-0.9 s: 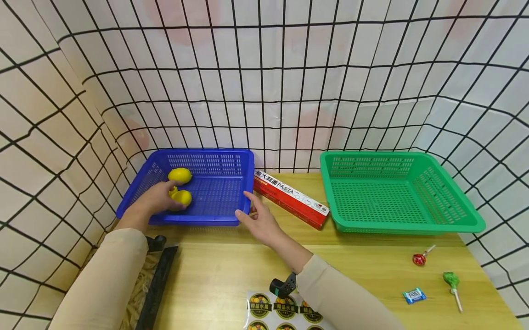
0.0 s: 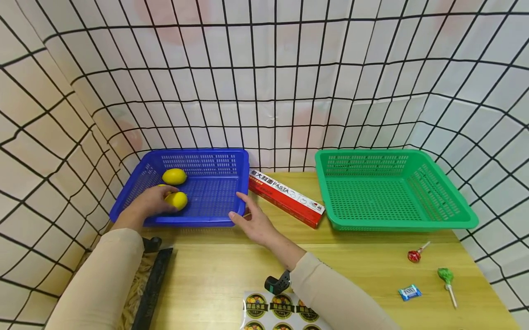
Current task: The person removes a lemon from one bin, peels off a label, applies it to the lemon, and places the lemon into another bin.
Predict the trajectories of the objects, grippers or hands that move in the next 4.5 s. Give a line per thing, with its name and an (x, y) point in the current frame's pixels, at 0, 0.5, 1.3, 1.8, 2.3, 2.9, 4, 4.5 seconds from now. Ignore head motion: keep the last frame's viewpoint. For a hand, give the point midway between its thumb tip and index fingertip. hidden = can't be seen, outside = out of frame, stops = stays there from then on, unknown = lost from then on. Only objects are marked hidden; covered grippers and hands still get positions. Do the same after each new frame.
yellow lemon: (176, 200) (179, 182) (230, 226) (282, 256) (287, 237) stops
round black and gold sticker: (335, 308) (335, 308) (335, 308) (332, 305) (311, 297) (303, 288) (305, 291) (305, 292)
round black and gold sticker: (307, 312) (307, 312) (307, 312) (309, 307) (289, 300) (281, 293) stops
white sheet of round stickers: (288, 320) (288, 320) (288, 320) (296, 321) (278, 314) (270, 307) stops
left hand: (183, 199) (186, 183) (236, 220) (288, 247) (294, 229) (289, 223) (299, 292) (299, 291)
right hand: (237, 203) (241, 199) (283, 252) (324, 296) (304, 297) (297, 287) (307, 284) (306, 284)

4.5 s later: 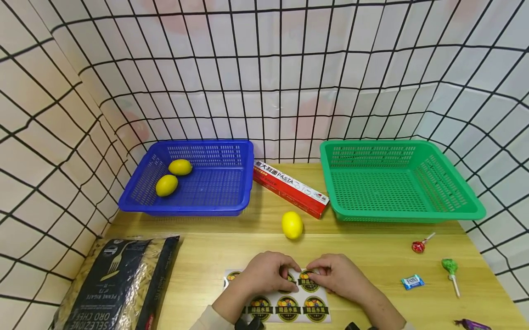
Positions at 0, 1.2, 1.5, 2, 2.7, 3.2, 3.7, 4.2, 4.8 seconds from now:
round black and gold sticker: (308, 280) (308, 258) (305, 255) (304, 250) (295, 238) (293, 218) (292, 210) (292, 216) (292, 218)
left hand: (303, 280) (305, 269) (299, 256) (298, 251) (292, 233) (291, 225) (288, 214) (287, 219) (288, 220)
right hand: (309, 273) (317, 262) (311, 261) (316, 249) (304, 229) (304, 222) (305, 211) (305, 218) (303, 220)

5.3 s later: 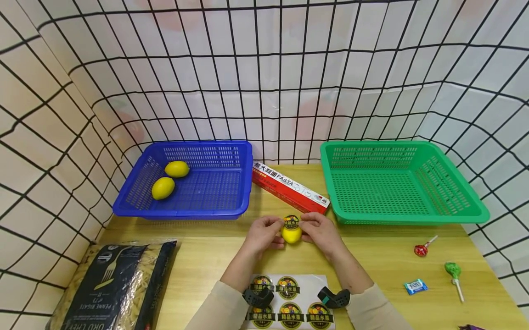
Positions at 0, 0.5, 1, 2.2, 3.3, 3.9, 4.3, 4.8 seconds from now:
yellow lemon: (291, 231) (292, 224) (300, 229) (296, 229) (299, 224) (297, 226) (297, 225) (296, 219)
round black and gold sticker: (291, 222) (295, 222) (306, 226) (301, 235) (295, 228) (298, 229) (295, 227) (297, 219)
left hand: (287, 220) (293, 220) (299, 224) (303, 224) (299, 220) (296, 220) (295, 218) (293, 214)
right hand: (303, 219) (302, 213) (298, 217) (306, 211) (301, 214) (306, 212) (310, 210) (344, 217)

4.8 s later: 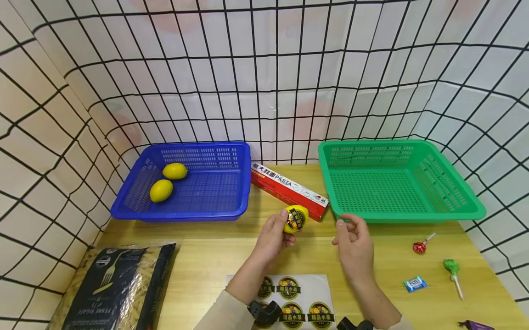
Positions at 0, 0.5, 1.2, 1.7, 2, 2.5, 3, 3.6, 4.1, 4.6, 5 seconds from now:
yellow lemon: (295, 219) (296, 218) (301, 216) (330, 194) (351, 190) (367, 195) (365, 199) (362, 202) stops
round black and gold sticker: (296, 219) (300, 222) (308, 220) (345, 204) hidden hidden hidden hidden (368, 203) stops
left hand: (292, 214) (294, 217) (301, 213) (331, 194) (354, 190) (372, 195) (371, 199) (359, 197) (320, 216) (265, 224) (231, 220)
right hand: (343, 216) (397, 210) (397, 210) (397, 211) (397, 211) (397, 211) (396, 211) (397, 211) (396, 211) (377, 212) (320, 227)

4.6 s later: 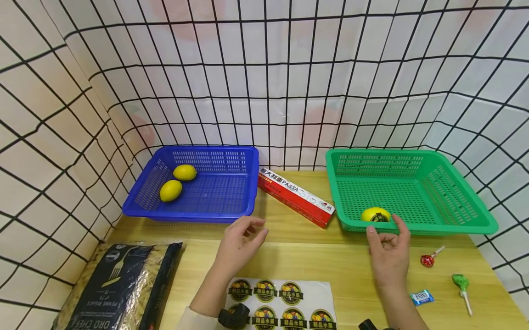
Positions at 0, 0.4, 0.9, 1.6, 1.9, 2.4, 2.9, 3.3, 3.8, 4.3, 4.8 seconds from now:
yellow lemon: (171, 191) (171, 191) (171, 191) (171, 190) (171, 189) (173, 188) (174, 188) (175, 182) (172, 158) (176, 166) (219, 201)
left hand: (271, 227) (237, 221) (198, 191) (181, 179) (182, 181) (183, 184) (181, 186) (183, 180) (181, 156) (182, 161) (225, 199)
right hand: (384, 221) (325, 233) (272, 225) (245, 198) (245, 199) (245, 199) (245, 199) (244, 198) (245, 199) (256, 200) (267, 250)

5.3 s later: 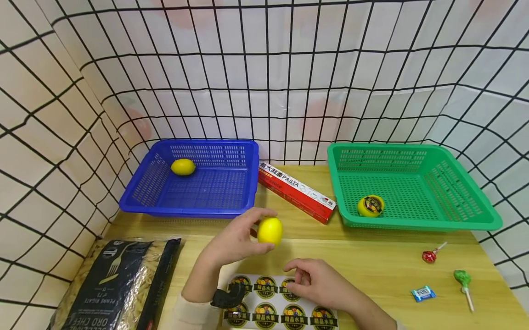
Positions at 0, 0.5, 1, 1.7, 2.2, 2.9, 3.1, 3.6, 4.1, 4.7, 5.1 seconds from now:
yellow lemon: (269, 232) (288, 236) (288, 235) (322, 235) stops
round black and gold sticker: (290, 290) (290, 290) (290, 292) (292, 287) (293, 285) (293, 285) (292, 286) (291, 280) (297, 256) (317, 238) (320, 236)
left hand: (278, 229) (295, 230) (294, 226) (292, 250) (284, 281) (287, 280) (286, 280) (292, 276) (293, 253) (313, 240) (317, 239)
right hand: (288, 280) (292, 285) (290, 290) (291, 285) (293, 284) (294, 282) (294, 280) (298, 273) (307, 255) (328, 232) (331, 229)

